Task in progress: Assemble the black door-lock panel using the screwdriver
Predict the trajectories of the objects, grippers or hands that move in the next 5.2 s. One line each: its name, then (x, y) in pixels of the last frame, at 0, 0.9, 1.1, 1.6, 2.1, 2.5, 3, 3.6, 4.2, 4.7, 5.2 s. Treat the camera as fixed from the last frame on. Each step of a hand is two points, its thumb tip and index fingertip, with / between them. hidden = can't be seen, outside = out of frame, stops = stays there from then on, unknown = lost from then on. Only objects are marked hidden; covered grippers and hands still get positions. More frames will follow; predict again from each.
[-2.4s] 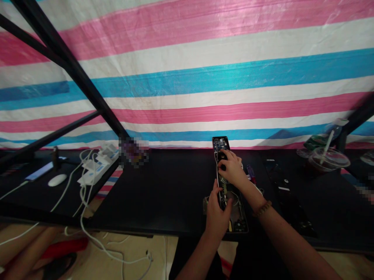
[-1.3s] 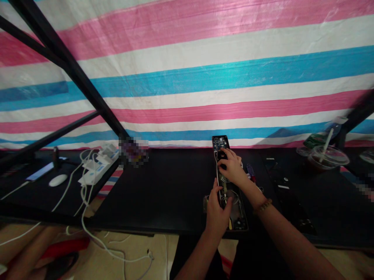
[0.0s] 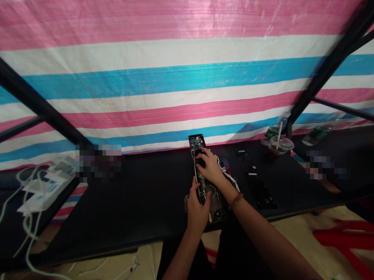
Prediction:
small brass-coloured metal plate: (186, 204) (186, 204) (188, 203) (193, 201) (189, 198) (198, 174) (207, 174) (207, 176) (205, 176) stops
white connector cable: (230, 178) (230, 178) (230, 178) (230, 178) (230, 178) (230, 178) (226, 174) (226, 172) (232, 182) (205, 144) (203, 145)
left hand: (206, 192)/(201, 184) (206, 192)/(202, 184) (195, 193)/(193, 187) (189, 198)/(189, 192) (186, 196)/(186, 191) (195, 172)/(196, 167) (204, 173)/(207, 168) (206, 175)/(206, 170) (208, 177)/(204, 167) (204, 180)/(202, 171) (205, 181)/(200, 169)
right hand: (199, 165)/(195, 159) (200, 163)/(197, 163) (217, 169)/(212, 169) (236, 180)/(231, 175) (207, 171)/(201, 169) (205, 173)/(197, 172) (226, 160)/(222, 159) (210, 147)/(210, 147) (208, 150)/(207, 150) (204, 144)/(203, 147) (204, 147)/(205, 148)

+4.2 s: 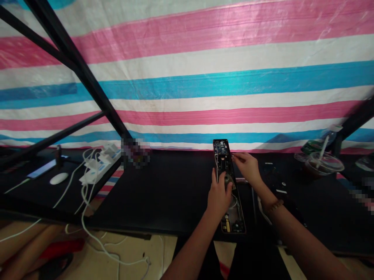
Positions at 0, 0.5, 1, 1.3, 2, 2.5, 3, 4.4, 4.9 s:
black lock back plate: (286, 200) (286, 200) (286, 200) (286, 200) (286, 200) (286, 200) (301, 200) hidden hidden
white connector cable: (257, 194) (230, 150) (227, 150) (231, 154) (240, 166) (247, 176) (244, 183) hidden (229, 167)
left hand: (230, 184)/(227, 173) (226, 186)/(225, 177) (227, 187)/(223, 174) (229, 187)/(222, 173) (232, 190)/(224, 174) (231, 188)/(222, 172) (244, 221)/(255, 215) (225, 187)/(227, 185) (212, 180)/(201, 172)
right hand: (233, 156)/(232, 155) (229, 149)/(227, 152) (228, 152)/(228, 153) (228, 153)/(227, 154) (228, 152)/(227, 154) (246, 179)/(242, 175) (300, 207)/(298, 200) unknown

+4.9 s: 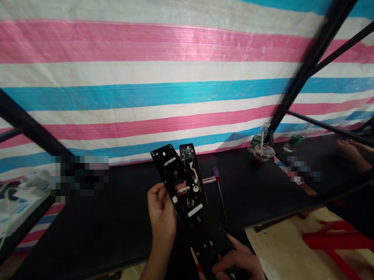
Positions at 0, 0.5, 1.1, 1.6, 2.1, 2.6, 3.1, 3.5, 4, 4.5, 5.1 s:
black lock back plate: hidden (199, 216) (198, 185) (194, 189) stops
white connector cable: (192, 173) (180, 183) (200, 197) stops
smartphone: (80, 175) (80, 175) (80, 175) (80, 175) (80, 175) (80, 175) (80, 175) (80, 175) (80, 175) (77, 176) (74, 167)
left hand: (173, 191)/(162, 184) (169, 188)/(174, 183) (181, 214)/(178, 200) (189, 197)/(185, 187) (187, 196)/(185, 188) (191, 199)/(185, 188) (190, 199)/(186, 189) (190, 200)/(186, 189) (191, 202)/(188, 191) (99, 174)/(62, 186) (97, 167)/(54, 173)

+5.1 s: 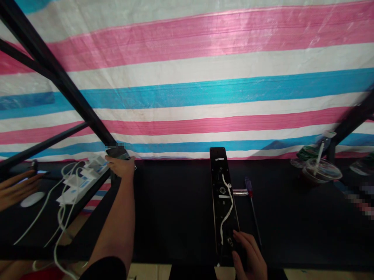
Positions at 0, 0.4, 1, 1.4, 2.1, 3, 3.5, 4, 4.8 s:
screwdriver with purple-red handle: (251, 197) (251, 197) (251, 197) (251, 197) (252, 195) (328, 271) hidden hidden (250, 135)
small screw: hidden hidden hidden hidden hidden (226, 238) outside (230, 264) (225, 147)
left hand: (135, 158)/(106, 158) (135, 160)/(108, 158) (135, 162)/(108, 160) (149, 181)/(146, 177) (191, 199)/(191, 196) (236, 248)/(228, 241) outside (229, 266)/(226, 267) (218, 195)/(211, 181)
right hand: (236, 250)/(233, 235) (236, 251)/(234, 235) (232, 251)/(228, 237) (229, 241)/(224, 238) (252, 195)/(256, 199) (312, 269)/(307, 257) unknown

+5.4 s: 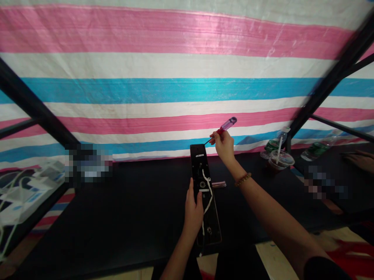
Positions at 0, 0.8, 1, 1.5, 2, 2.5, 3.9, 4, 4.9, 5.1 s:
screwdriver with purple-red handle: (221, 131) (208, 127) (205, 126) (209, 127) (209, 128) (261, 180) (268, 236) (274, 236) (280, 230) (259, 219)
small screw: hidden hidden hidden hidden hidden hidden (193, 212) (196, 214) (200, 236) (198, 236)
left hand: (199, 191)/(192, 178) (199, 191)/(192, 179) (199, 191)/(192, 179) (199, 191)/(192, 179) (200, 191)/(192, 178) (169, 199)/(172, 195) (195, 214)/(194, 216) (193, 215)/(193, 215) (197, 240)/(199, 241) (194, 239)/(198, 242)
right hand: (214, 131)/(214, 135) (202, 131)/(205, 134) (201, 131)/(203, 131) (203, 130)/(205, 134) (202, 130)/(204, 134) (252, 176)/(248, 180) (249, 230)/(237, 227) (256, 230)/(242, 228) (264, 227)/(250, 226) (256, 220)/(245, 221)

